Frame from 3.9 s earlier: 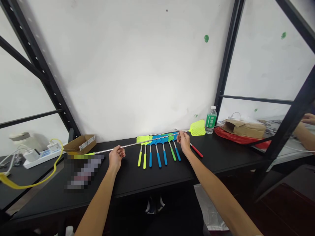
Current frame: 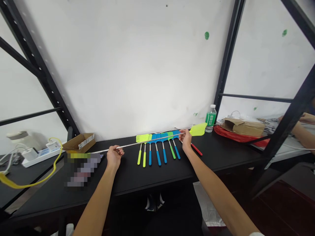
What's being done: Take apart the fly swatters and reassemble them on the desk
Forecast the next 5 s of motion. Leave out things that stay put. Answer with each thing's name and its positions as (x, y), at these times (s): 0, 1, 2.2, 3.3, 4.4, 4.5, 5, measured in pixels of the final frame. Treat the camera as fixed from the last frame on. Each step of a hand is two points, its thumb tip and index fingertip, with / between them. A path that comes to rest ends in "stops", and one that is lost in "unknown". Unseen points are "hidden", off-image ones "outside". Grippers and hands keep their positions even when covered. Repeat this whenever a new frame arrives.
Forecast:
yellow fly swatter: (145, 141) (146, 143) (149, 142) (158, 140) (162, 140) (163, 139) (153, 138)
left hand: (118, 146)/(118, 148) (129, 144)/(126, 153) (123, 143)/(125, 153) (124, 143)/(126, 151) (132, 143)/(134, 150) (132, 143)/(134, 150) (132, 143)/(137, 150)
right hand: (187, 128)/(180, 132) (184, 128)/(177, 129) (185, 128)/(178, 131) (186, 128)/(179, 131) (176, 129)/(170, 133) (175, 129)/(169, 133) (155, 132)/(148, 137)

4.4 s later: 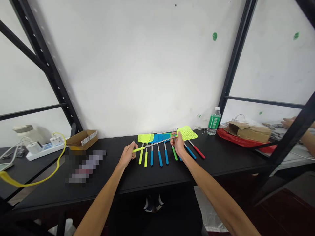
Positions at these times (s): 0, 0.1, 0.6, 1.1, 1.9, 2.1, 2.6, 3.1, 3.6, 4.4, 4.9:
yellow fly swatter: (165, 140) (165, 139) (154, 138) (139, 138) (140, 146) (138, 146) (137, 146) (137, 146) (136, 148) (118, 151) (117, 151)
yellow fly swatter: (143, 146) (143, 146) (143, 146) (143, 146) (143, 146) (143, 146) (143, 146) (143, 146) (142, 148) (125, 149) (123, 148)
yellow fly swatter: (147, 149) (147, 149) (147, 149) (147, 149) (147, 149) (147, 149) (147, 149) (147, 149) (146, 148) (129, 148) (127, 147)
blue fly swatter: (152, 147) (152, 147) (152, 147) (152, 147) (152, 147) (152, 147) (152, 147) (152, 147) (152, 147) (132, 148) (130, 148)
blue fly swatter: (158, 147) (158, 147) (158, 147) (158, 147) (158, 147) (158, 147) (158, 147) (158, 147) (158, 147) (135, 148) (133, 148)
blue fly swatter: (165, 146) (165, 146) (165, 146) (165, 146) (165, 146) (165, 146) (165, 146) (165, 146) (165, 146) (137, 148) (135, 148)
green fly swatter: (173, 147) (173, 147) (173, 147) (173, 147) (173, 147) (173, 147) (173, 147) (173, 147) (164, 145) (139, 147) (138, 147)
red swatter head: hidden (184, 136) (184, 136) (184, 136) (184, 136) (184, 136) (184, 136) (185, 135) (170, 139) (146, 140) (148, 138)
red handle grip: (199, 153) (199, 153) (199, 153) (199, 153) (199, 153) (199, 153) (199, 153) hidden hidden hidden (152, 162)
metal telescopic rod: (191, 144) (191, 144) (191, 144) (191, 144) (191, 144) (191, 144) (191, 144) (190, 142) (171, 146) (145, 148) (149, 147)
blue handle grip: (191, 153) (191, 153) (191, 153) (191, 153) (191, 153) (191, 153) (191, 153) hidden hidden (146, 166) (141, 161)
left hand: (135, 141)/(136, 149) (135, 141)/(136, 149) (135, 142)/(139, 148) (132, 145)/(134, 147) (139, 151)/(137, 155) (141, 153)/(141, 152) (143, 155)/(144, 153) (143, 156)/(145, 154) (146, 159)/(147, 152) (145, 159)/(144, 152) (146, 162)/(144, 154)
right hand: (179, 129)/(173, 134) (178, 129)/(172, 134) (158, 132)/(150, 136) (153, 145)/(152, 143) (160, 165)/(158, 156) (160, 165)/(158, 156) (160, 164)/(158, 156) (187, 145)/(188, 141) (170, 156)/(169, 151) (147, 157)/(144, 154) (149, 154)/(151, 153)

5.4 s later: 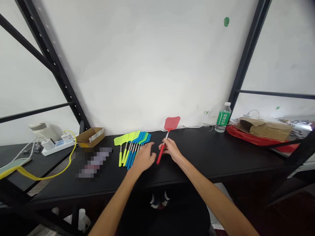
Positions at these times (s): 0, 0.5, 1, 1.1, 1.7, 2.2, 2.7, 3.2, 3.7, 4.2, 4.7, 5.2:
red swatter head: (172, 123) (187, 124) (193, 120) (186, 126) (163, 139) (161, 137) (150, 134) (155, 137) (167, 136) (197, 144) (199, 145) (199, 145)
red handle grip: (160, 155) (173, 151) (166, 150) (161, 145) (149, 147) stops
metal telescopic rod: (166, 137) (177, 139) (191, 145) (190, 151) (177, 171) (177, 169) (174, 158) (170, 157) (171, 152) (171, 152) (168, 147) (167, 147)
blue handle grip: (144, 162) (144, 162) (144, 162) (144, 162) (144, 162) (144, 162) (144, 162) (144, 162) (144, 162) (140, 167) hidden hidden
left hand: (153, 154)/(154, 145) (174, 154)/(172, 156) (169, 156)/(168, 150) (161, 153)/(160, 143) (168, 140)/(171, 143) (165, 140)/(169, 143) (153, 132)/(156, 135) (158, 139)/(160, 146) (162, 142)/(162, 149) (142, 153)/(138, 154) (143, 152)/(142, 153) (142, 150)/(140, 151)
right hand: (164, 139)/(164, 142) (175, 127)/(177, 137) (189, 128)/(190, 131) (186, 132)/(186, 135) (166, 146)/(167, 154) (166, 148)/(165, 157) (167, 142)/(165, 142) (162, 140)/(163, 140) (174, 136)/(173, 132) (201, 140)/(200, 137) (168, 146)/(167, 143) (164, 144)/(165, 141)

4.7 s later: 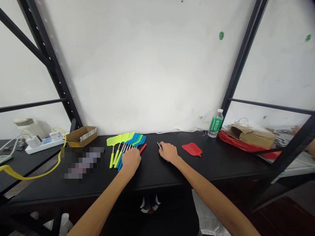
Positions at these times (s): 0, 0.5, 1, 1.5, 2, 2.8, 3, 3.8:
blue swatter head: (143, 139) (145, 137) (171, 125) (168, 117) (171, 122) (127, 128) (138, 137) (160, 143)
metal telescopic rod: (137, 147) (138, 145) (165, 137) (161, 134) (177, 151) (171, 174) (169, 156) (168, 151)
left hand: (136, 155)/(136, 155) (135, 152)/(133, 153) (165, 145)/(162, 144) (165, 139)/(165, 147) (146, 151)/(147, 146) (142, 131)/(144, 132) (148, 138)/(151, 141) (161, 151)/(161, 159)
right hand: (162, 149)/(161, 146) (158, 147)/(160, 144) (166, 132)/(163, 136) (170, 121)/(168, 127) (173, 133)/(172, 137) (161, 148)/(163, 156) (164, 141)/(162, 140) (166, 139)/(166, 134)

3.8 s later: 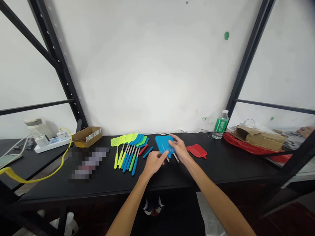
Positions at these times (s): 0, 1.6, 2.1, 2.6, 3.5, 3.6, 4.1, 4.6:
blue swatter head: (165, 144) (200, 152) stops
blue swatter head: (146, 140) (160, 132) (181, 119) (168, 125) (159, 136) (158, 135) (147, 140) (165, 141)
metal telescopic rod: (138, 152) (149, 143) (171, 139) (165, 142) (179, 170) (177, 172) (173, 152) (174, 152)
left hand: (166, 151)/(166, 160) (145, 149)/(143, 152) (169, 145)/(170, 144) unknown

